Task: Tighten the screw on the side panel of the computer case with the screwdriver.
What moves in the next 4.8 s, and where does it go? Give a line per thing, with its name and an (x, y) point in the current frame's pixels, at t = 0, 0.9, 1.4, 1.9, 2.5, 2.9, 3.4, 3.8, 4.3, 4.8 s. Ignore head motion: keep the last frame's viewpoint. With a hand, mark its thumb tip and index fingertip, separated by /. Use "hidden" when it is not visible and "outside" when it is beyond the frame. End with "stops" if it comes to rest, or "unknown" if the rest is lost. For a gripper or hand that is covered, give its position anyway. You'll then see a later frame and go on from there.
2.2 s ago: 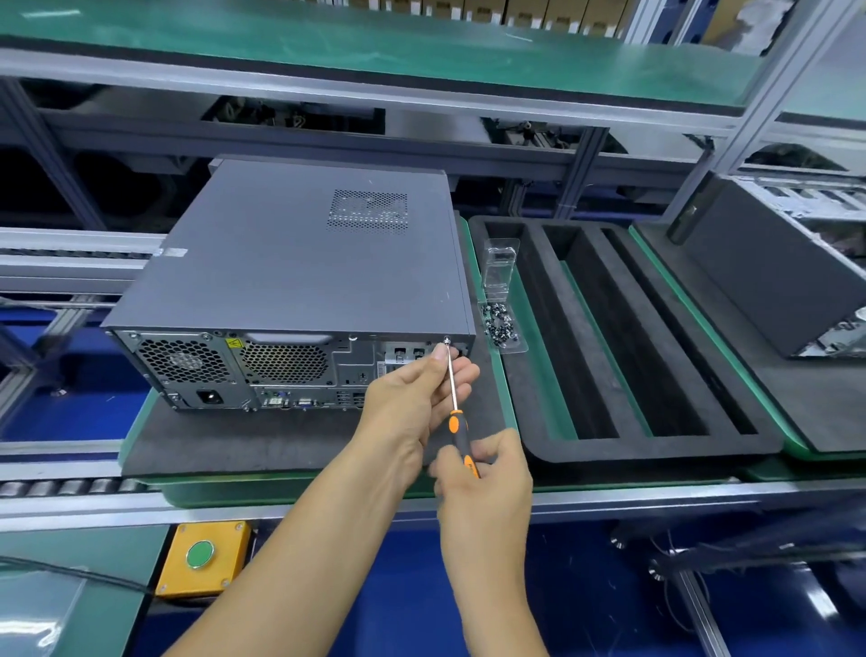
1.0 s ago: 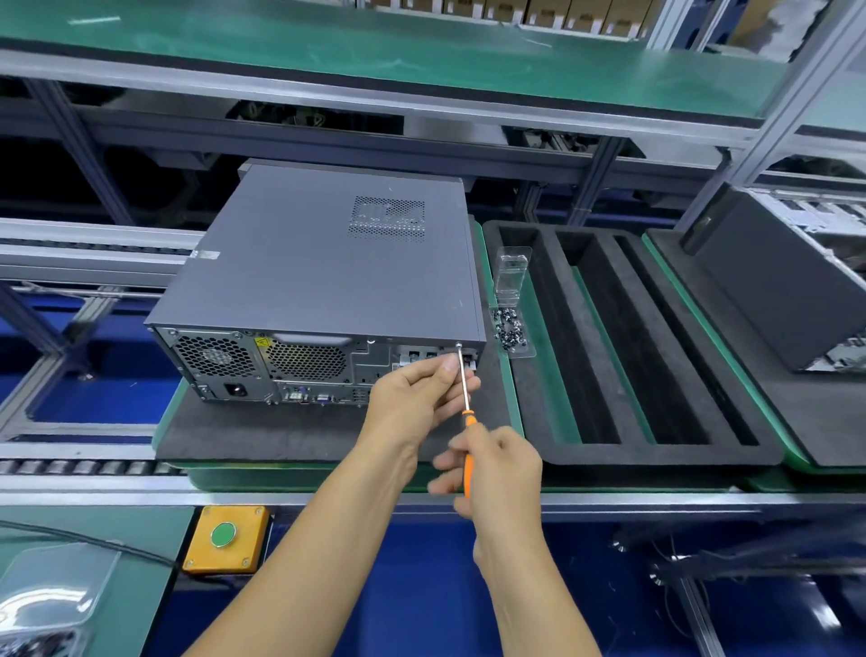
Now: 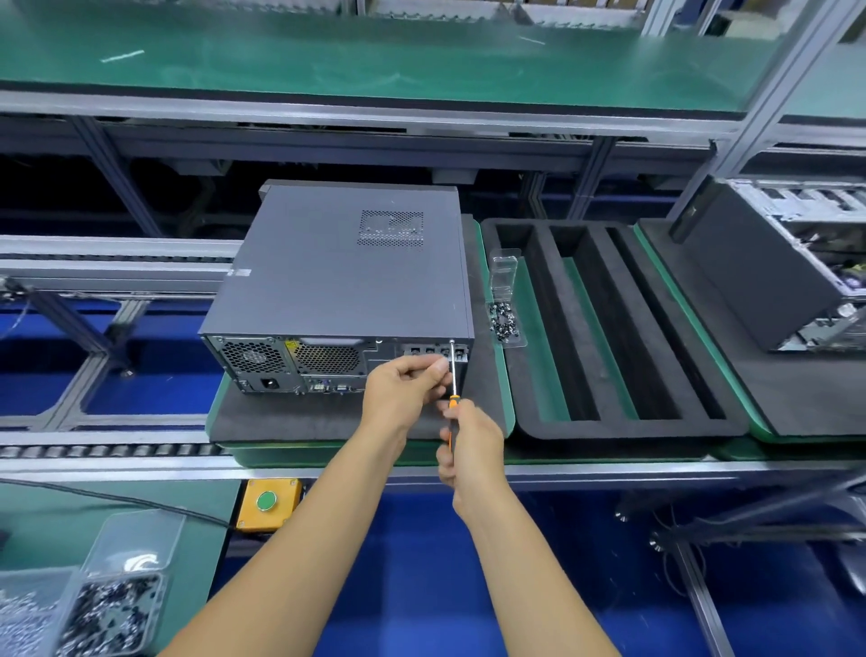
orange and black screwdriver: (455, 402) (459, 398) (459, 398) (448, 400) (452, 395) (363, 423) (307, 419) (284, 401) (283, 401) (276, 399)
small silver screw: hidden hidden hidden hidden hidden (343, 358) (284, 357) (273, 340) stops
left hand: (442, 364)/(443, 360) (434, 368)/(430, 366) (419, 373)/(418, 369) (411, 360)/(414, 362) (381, 379)/(382, 373) (341, 365)/(348, 366) (283, 359)/(296, 362) (271, 344)/(288, 352) stops
right hand: (447, 414)/(433, 423) (447, 423)/(446, 432) (439, 425)/(442, 431) (442, 403)/(435, 420) (449, 401)/(440, 414) (367, 428)/(373, 454) (313, 434)/(317, 448) (288, 409)/(290, 427) (285, 410)/(284, 426) (277, 409)/(279, 425)

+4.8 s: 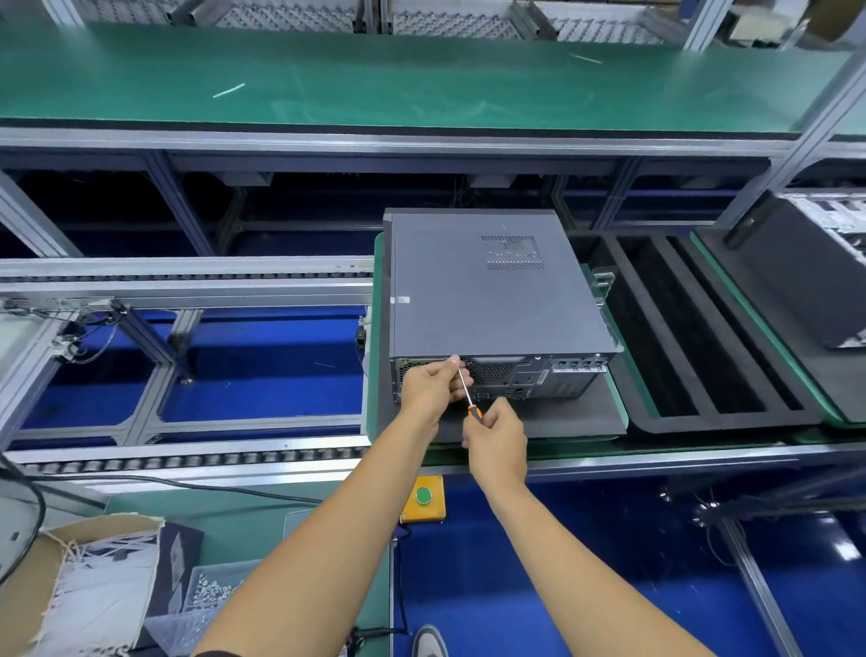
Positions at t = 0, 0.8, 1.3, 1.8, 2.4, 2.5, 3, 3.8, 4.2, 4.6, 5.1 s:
orange and black screwdriver: (474, 410) (468, 409) (469, 413) (465, 415) (467, 415) (467, 415) (466, 414) (463, 412) (465, 412) (472, 410) (454, 415)
left hand: (453, 360)/(463, 367) (465, 369)/(467, 372) (459, 374)/(468, 372) (462, 369)/(465, 372) (463, 371)/(468, 372) (463, 373)/(471, 375) (472, 372)/(468, 374) (468, 374)/(470, 376) (470, 372)/(469, 374) (474, 369)/(468, 372) (458, 371)/(459, 370)
right hand: (473, 418)/(484, 432) (470, 421)/(462, 431) (472, 420)/(455, 432) (465, 422)/(450, 436) (463, 421)/(453, 432) (460, 420)/(454, 430) (464, 421)/(455, 430) (459, 427)/(459, 435) (462, 425)/(453, 435) (472, 420)/(471, 436) (451, 423)/(441, 422)

